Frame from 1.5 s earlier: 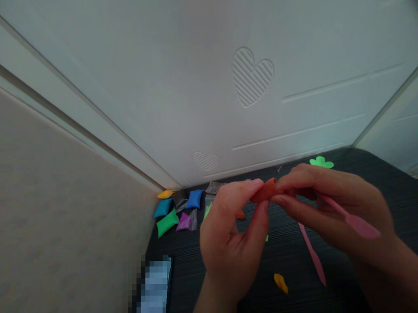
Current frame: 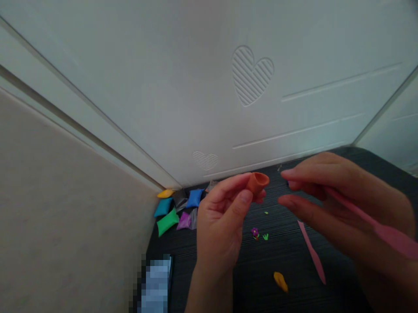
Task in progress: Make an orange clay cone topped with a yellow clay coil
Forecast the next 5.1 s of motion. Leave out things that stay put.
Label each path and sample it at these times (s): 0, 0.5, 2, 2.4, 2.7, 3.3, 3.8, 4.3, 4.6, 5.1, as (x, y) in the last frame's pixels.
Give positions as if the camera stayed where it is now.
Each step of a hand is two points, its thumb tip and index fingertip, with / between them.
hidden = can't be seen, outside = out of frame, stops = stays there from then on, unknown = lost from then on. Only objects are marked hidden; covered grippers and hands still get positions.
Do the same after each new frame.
orange clay cone: (257, 183) (269, 191) (268, 193) (270, 193) (272, 195) (268, 195) (264, 196) (269, 198) (268, 198) (265, 196)
pink sculpting tool with paddle and ball ends: (356, 211) (338, 209) (345, 200) (337, 203) (338, 207) (334, 208) (326, 209) (330, 210) (334, 212) (340, 215)
left hand: (248, 191)/(249, 176) (265, 206)/(265, 183) (263, 203)/(263, 185) (257, 196)/(265, 184) (262, 199)/(271, 189) (269, 202)/(265, 188) (267, 203)/(255, 179) (267, 202)/(258, 184) (266, 203)/(260, 189) (267, 208)/(264, 189)
right hand: (282, 204)/(286, 182) (273, 205)/(276, 194) (279, 209)/(278, 199) (277, 206)/(275, 197) (276, 210)/(276, 200) (276, 208)/(275, 201) (274, 208)/(270, 201) (278, 213)/(276, 207) (275, 213)/(273, 203) (278, 214)/(279, 207)

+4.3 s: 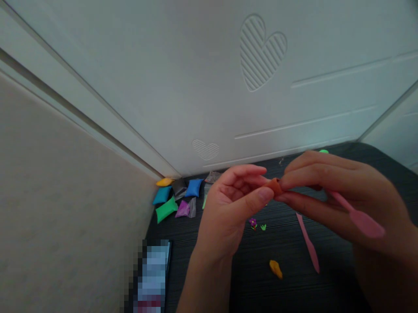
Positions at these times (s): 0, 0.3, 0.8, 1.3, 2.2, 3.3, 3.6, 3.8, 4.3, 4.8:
orange clay cone: (274, 187) (273, 187) (269, 185) (272, 185) (274, 184) (275, 179) (276, 179) (278, 180) (277, 181) (272, 182)
pink sculpting tool with paddle and ball ends: (342, 201) (347, 203) (356, 206) (356, 208) (347, 197) (342, 176) (342, 176) (347, 175) (343, 175) (332, 168)
left hand: (271, 191)/(263, 171) (270, 192)/(264, 177) (271, 197)/(270, 177) (267, 191)/(270, 176) (270, 190)/(276, 179) (280, 194)/(278, 173) (279, 194)/(276, 170) (275, 192)/(278, 176) (280, 197)/(281, 178) (263, 175)/(266, 168)
right hand: (282, 203)/(281, 196) (279, 202)/(279, 193) (283, 203)/(285, 196) (281, 204)/(279, 194) (280, 201)/(283, 193) (280, 191)/(283, 181) (282, 188)/(282, 179) (282, 187)/(285, 180) (281, 187)/(284, 182) (283, 177)/(280, 163)

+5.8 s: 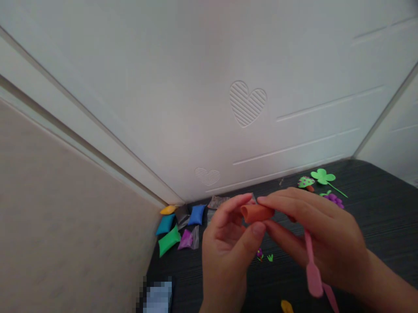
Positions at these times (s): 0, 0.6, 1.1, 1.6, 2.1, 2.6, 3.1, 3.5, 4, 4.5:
orange clay cone: (257, 213) (256, 222) (252, 219) (249, 219) (245, 217) (251, 217) (251, 220) (252, 219) (257, 214) (252, 218)
pink sculpting tool with paddle and ball ends: (310, 248) (312, 262) (316, 265) (318, 261) (325, 258) (323, 261) (310, 257) (307, 251) (317, 235) (316, 247)
left hand: (259, 222)/(248, 198) (256, 225)/(241, 198) (263, 224)/(245, 196) (253, 221)/(237, 198) (247, 220)/(234, 199) (255, 222)/(239, 197) (259, 226)/(243, 198) (253, 222)/(243, 202) (250, 225)/(249, 208) (250, 226)/(247, 204)
right hand: (265, 222)/(258, 208) (263, 233)/(255, 218) (264, 227)/(256, 222) (265, 227)/(258, 218) (268, 227)/(262, 219) (266, 227)/(258, 217) (263, 227)/(253, 217) (260, 226)/(253, 216) (262, 230)/(259, 218) (261, 228)/(256, 217)

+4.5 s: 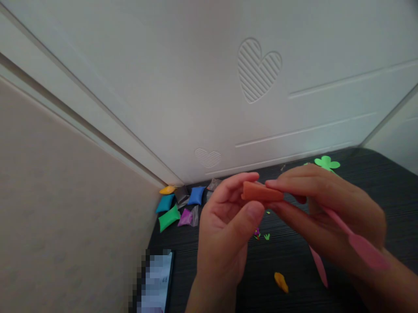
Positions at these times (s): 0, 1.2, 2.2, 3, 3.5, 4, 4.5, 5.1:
orange clay cone: (262, 193) (258, 193) (265, 197) (253, 194) (261, 190) (256, 209) (272, 205) (271, 208)
pink sculpting tool with paddle and ball ends: (340, 223) (351, 230) (342, 232) (346, 229) (355, 226) (366, 230) (372, 228) (372, 234)
left hand: (261, 200)/(257, 178) (249, 195)/(252, 175) (263, 202)/(257, 177) (249, 194)/(245, 176) (257, 204)/(249, 181) (255, 216)/(257, 199) (274, 212)/(271, 198) (281, 220)/(280, 195)
right hand: (270, 204)/(268, 191) (273, 205)/(270, 194) (268, 209)/(266, 195) (271, 209)/(270, 197) (276, 208)/(276, 199) (301, 210)/(290, 197) (289, 215)/(283, 211) (292, 218)/(286, 216)

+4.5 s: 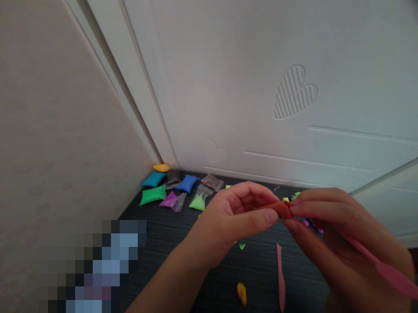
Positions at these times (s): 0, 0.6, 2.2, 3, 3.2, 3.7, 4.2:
orange clay cone: (280, 210) (280, 211) (283, 220) (272, 193) (270, 191) (258, 190) (263, 185)
pink sculpting tool with paddle and ball ends: (366, 252) (367, 256) (382, 279) (354, 229) (351, 219) (328, 261) (304, 306)
left hand: (281, 216)/(280, 203) (285, 224)/(293, 202) (276, 222)/(290, 202) (269, 194)/(275, 183) (266, 190)/(276, 180) (257, 189)/(266, 181) (255, 181)/(263, 177)
right hand: (289, 225)/(291, 216) (297, 225)/(294, 221) (303, 246)/(307, 227) outside/(344, 230) (405, 217)/(347, 217) unknown

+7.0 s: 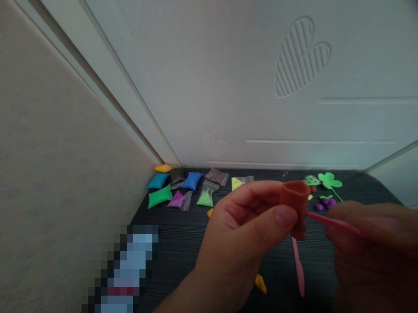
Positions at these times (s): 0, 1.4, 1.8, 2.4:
orange clay cone: (295, 203) (294, 201) (290, 198) (269, 189)
left hand: (298, 207)/(298, 189) (297, 209)/(300, 191) (296, 209)/(298, 188) (266, 191)/(285, 179)

